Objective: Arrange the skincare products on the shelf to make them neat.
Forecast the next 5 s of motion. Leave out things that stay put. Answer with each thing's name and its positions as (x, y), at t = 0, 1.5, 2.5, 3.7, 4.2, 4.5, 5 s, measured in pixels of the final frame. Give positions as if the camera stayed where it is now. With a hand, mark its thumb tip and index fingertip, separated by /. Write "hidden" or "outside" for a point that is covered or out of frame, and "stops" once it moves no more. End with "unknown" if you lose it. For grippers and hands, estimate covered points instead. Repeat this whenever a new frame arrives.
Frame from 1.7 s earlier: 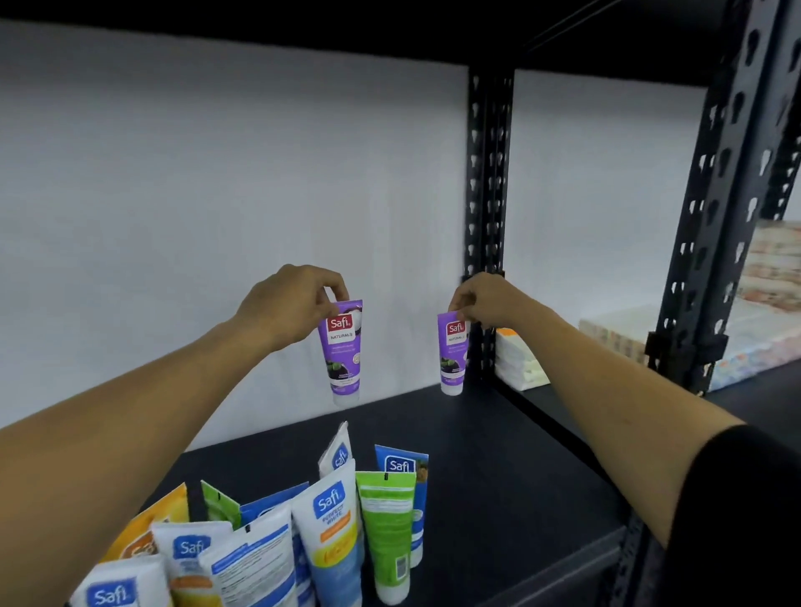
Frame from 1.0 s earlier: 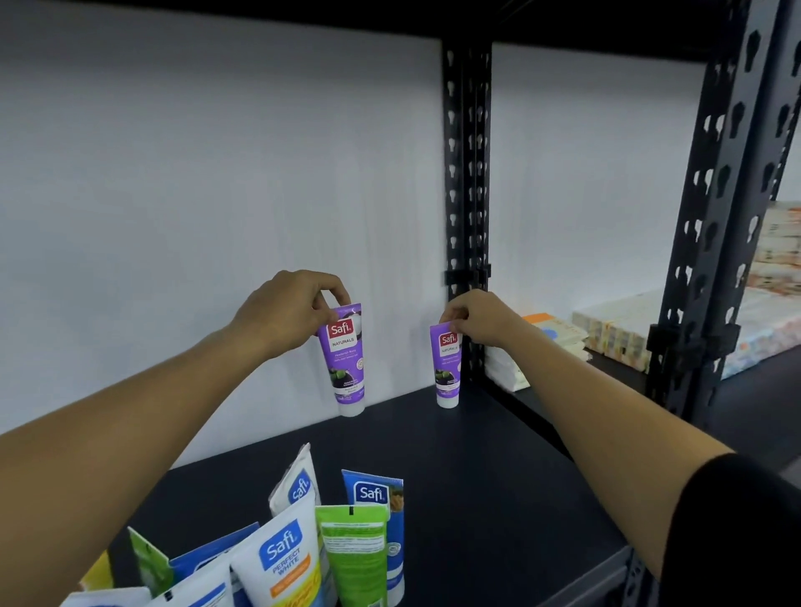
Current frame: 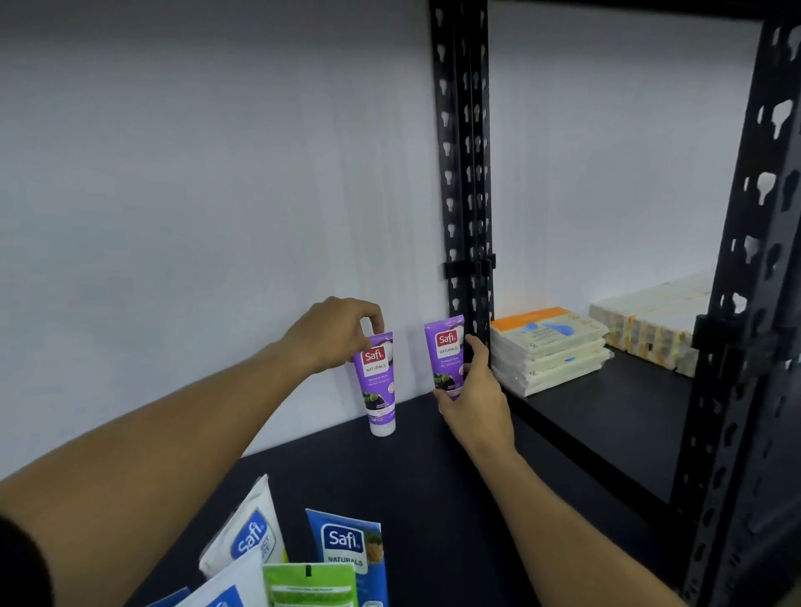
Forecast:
purple Safi tube: (377, 383) (379, 383) (362, 393) stops
purple Safi tube: (447, 360) (451, 363) (398, 370) stops
white and yellow Vitamin C tube: (248, 538) (248, 538) (248, 538) (245, 524) (181, 518) (161, 458) (160, 445)
blue Safi Naturals tube: (357, 563) (357, 563) (357, 563) (372, 602) (358, 503) (328, 408) (286, 407)
left hand: (381, 340)/(376, 328) (356, 338)/(346, 329) (143, 518)/(168, 500) (231, 525)/(234, 499) (178, 439)/(179, 429) (151, 376)/(150, 376) (150, 382)/(149, 385)
right hand: (436, 392)/(469, 338) (443, 391)/(478, 350) (342, 479)/(336, 452) (371, 536)/(360, 532) (376, 419)/(365, 420) (341, 341)/(341, 342) (292, 355)/(296, 354)

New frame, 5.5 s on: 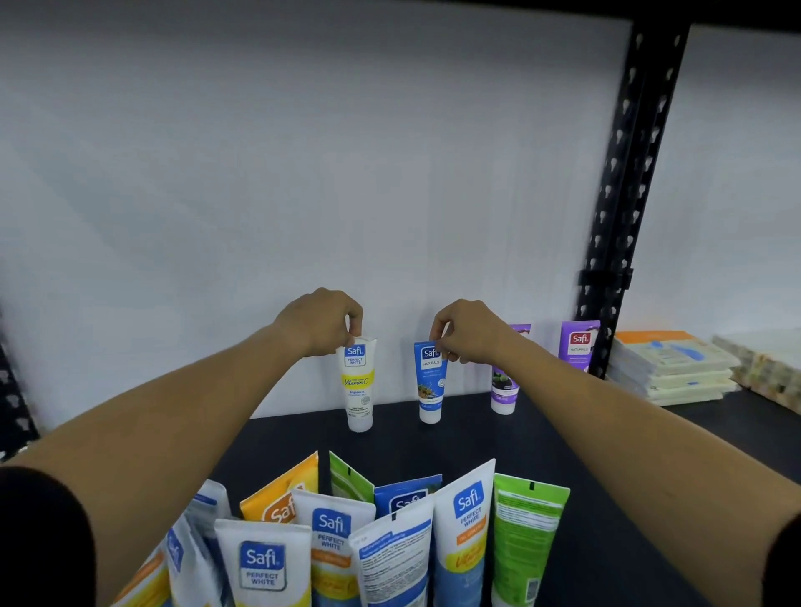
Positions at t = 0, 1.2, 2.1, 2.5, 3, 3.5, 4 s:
blue Safi Naturals tube: (431, 380) (430, 380) (429, 377) (402, 392) stops
orange Safi tube: (280, 501) (280, 501) (280, 501) (280, 501) (280, 501) (280, 501) (260, 498)
left hand: (348, 339)/(350, 341) (359, 359)/(370, 342) (359, 360)/(365, 341) (352, 345)/(347, 330) (246, 341)/(251, 340) (188, 455)/(210, 448) (211, 459)/(213, 461)
right hand: (434, 343)/(438, 341) (419, 406)/(445, 337) (419, 404)/(451, 337) (468, 378)/(483, 328) (434, 347)/(434, 321) (276, 454)/(261, 435) (259, 470)/(267, 467)

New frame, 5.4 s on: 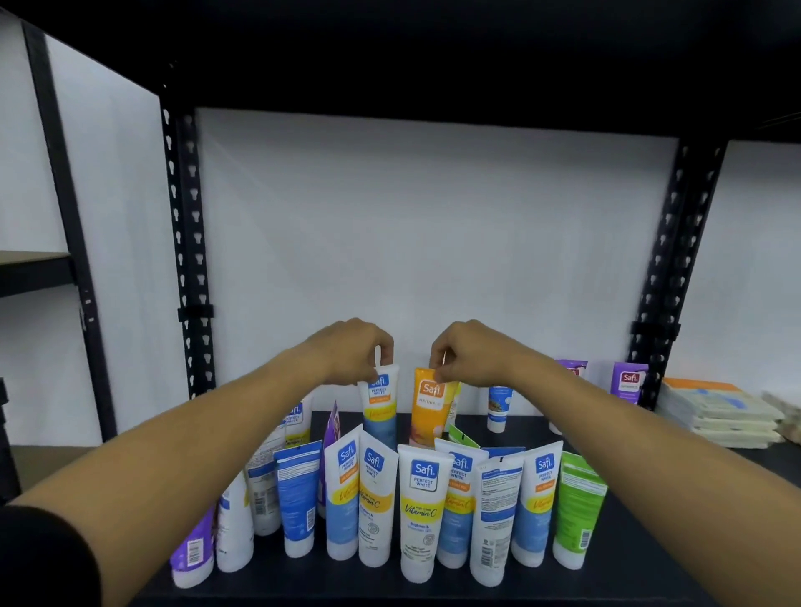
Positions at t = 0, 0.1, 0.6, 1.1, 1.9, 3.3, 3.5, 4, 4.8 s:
white, yellow and blue Safi tube: (379, 411) (376, 392) (343, 359) (324, 380) (323, 389) stops
orange Safi tube: (429, 412) (433, 396) (412, 368) (389, 380) (382, 391) (381, 392) (380, 403) stops
left hand: (378, 376)/(388, 363) (370, 357)/(380, 346) (338, 327)/(346, 320) (321, 349)/(330, 342) (321, 358)/(329, 352) (319, 358)/(326, 350) (313, 350)/(323, 343) (298, 357)/(302, 355) (287, 404)/(295, 392)
right hand: (433, 373)/(433, 373) (437, 354)/(436, 355) (415, 327)/(414, 327) (390, 344)/(389, 343) (381, 355)/(382, 352) (378, 360)/(375, 350) (381, 356)/(376, 344) (382, 347)/(371, 335) (332, 411)/(333, 403)

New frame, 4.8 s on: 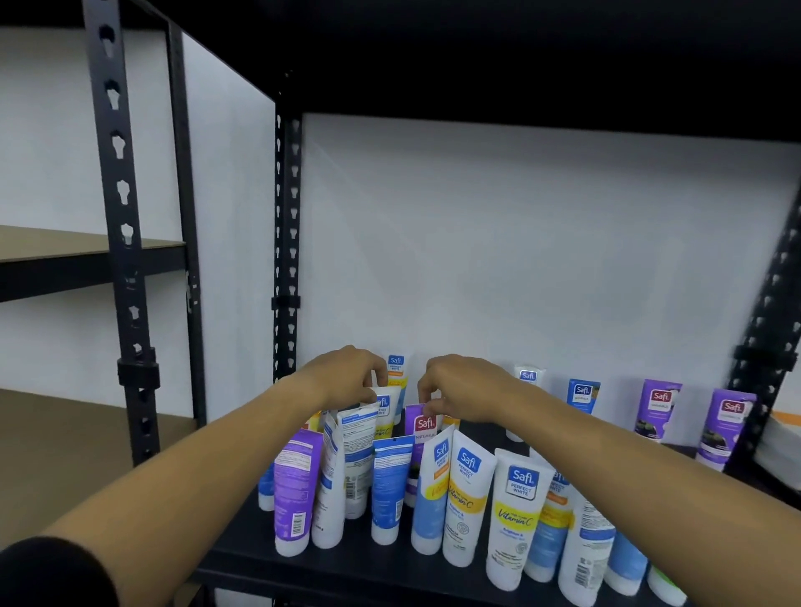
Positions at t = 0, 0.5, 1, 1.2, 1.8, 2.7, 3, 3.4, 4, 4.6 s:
white and yellow Vitamin C tube: (384, 422) (382, 422) (349, 339) (323, 326) (283, 365) (282, 370) (281, 369) (275, 370) (272, 370) (268, 369)
purple Safi tube: (418, 448) (422, 441) (416, 360) (389, 343) (346, 362) (338, 379) (338, 379) (336, 378) stops
left hand: (377, 397)/(383, 385) (377, 395)/(381, 385) (341, 307)/(350, 303) (314, 293)/(325, 290) (280, 335)/(292, 333) (301, 403)/(268, 355) (298, 395)/(268, 354) (294, 396)/(263, 355) stops
right hand: (421, 408)/(420, 400) (427, 405)/(425, 397) (417, 315)/(419, 312) (390, 302)/(394, 298) (341, 329)/(347, 322) (331, 349)/(338, 338) stops

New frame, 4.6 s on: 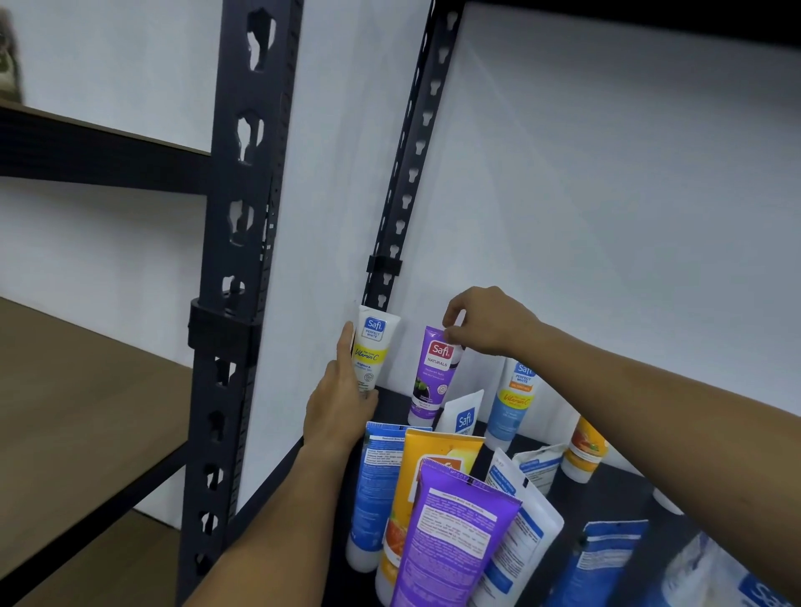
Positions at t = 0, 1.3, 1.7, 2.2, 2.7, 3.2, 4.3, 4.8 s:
white, yellow and blue Safi tube: (513, 399) (517, 403) (524, 407) (523, 410) (525, 408) (527, 406) (535, 410) (538, 410)
orange Safi tube: (586, 447) (586, 447) (586, 447) (586, 447) (586, 447) (586, 447) (618, 432) (646, 441)
white and yellow Vitamin C tube: (370, 352) (362, 333) stops
purple Safi tube: (434, 375) (435, 376) (438, 375) (439, 372) (440, 372) (446, 373) (481, 394) (481, 394)
left hand: (378, 388)/(347, 325) (357, 378)/(337, 372) (442, 328)/(444, 316) (445, 337)/(453, 330) (441, 331)/(455, 326) (447, 330)/(454, 333) (519, 342)/(527, 334) (537, 361)/(543, 357)
right hand: (441, 332)/(448, 321) (525, 362)/(514, 354) (529, 365)/(521, 353) (526, 367)/(514, 354) (530, 364)/(519, 352) (528, 363)/(518, 352) (612, 390)/(601, 375) (620, 391)/(606, 379)

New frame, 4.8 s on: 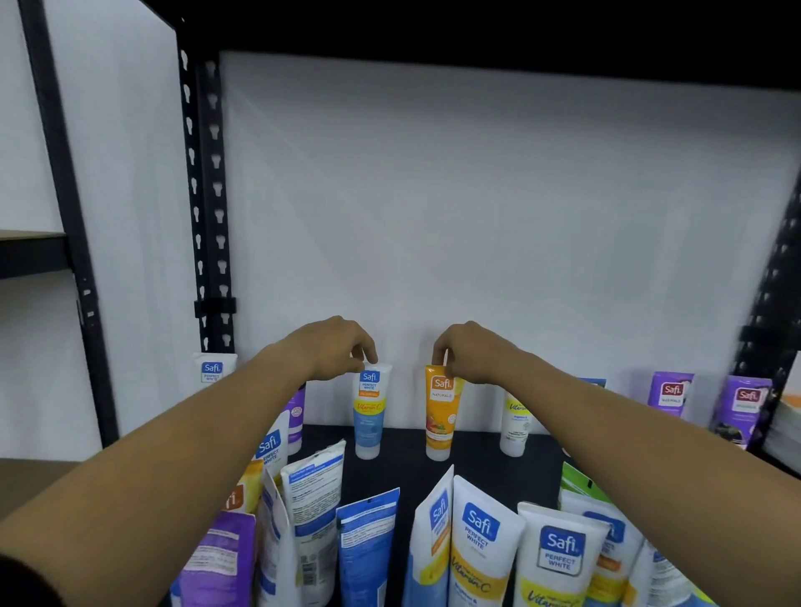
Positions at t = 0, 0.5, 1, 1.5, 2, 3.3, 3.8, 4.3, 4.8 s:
white and yellow Vitamin C tube: (517, 414) (517, 414) (517, 414) (518, 411) (514, 411) (551, 415) stops
white, yellow and blue Safi tube: (369, 408) (371, 409) (371, 408) (373, 408) (372, 407) (428, 446) (428, 446) (428, 446) hidden
orange Safi tube: (442, 412) (444, 412) (469, 411) stops
white and yellow Vitamin C tube: (554, 576) (554, 576) (554, 576) (554, 576) (554, 576) (544, 597) (553, 559) (608, 350) (697, 345)
white, yellow and blue Safi tube: (609, 569) (609, 569) (609, 569) (609, 569) (609, 569) (614, 601) (619, 559) (738, 302) outside
left hand: (363, 364)/(373, 358) (362, 366)/(372, 359) (373, 366)/(383, 356) (373, 365)/(380, 360) (373, 366)/(380, 360) (572, 535)/(583, 507) (580, 496)/(600, 483) (640, 259)/(669, 247) (735, 270)/(754, 262)
right hand: (446, 369)/(436, 362) (448, 369)/(438, 362) (519, 376)/(501, 364) (524, 378)/(509, 375) (519, 377)/(502, 373) (598, 515)/(580, 489) (612, 464)/(597, 449) (771, 218)/(755, 217) outside

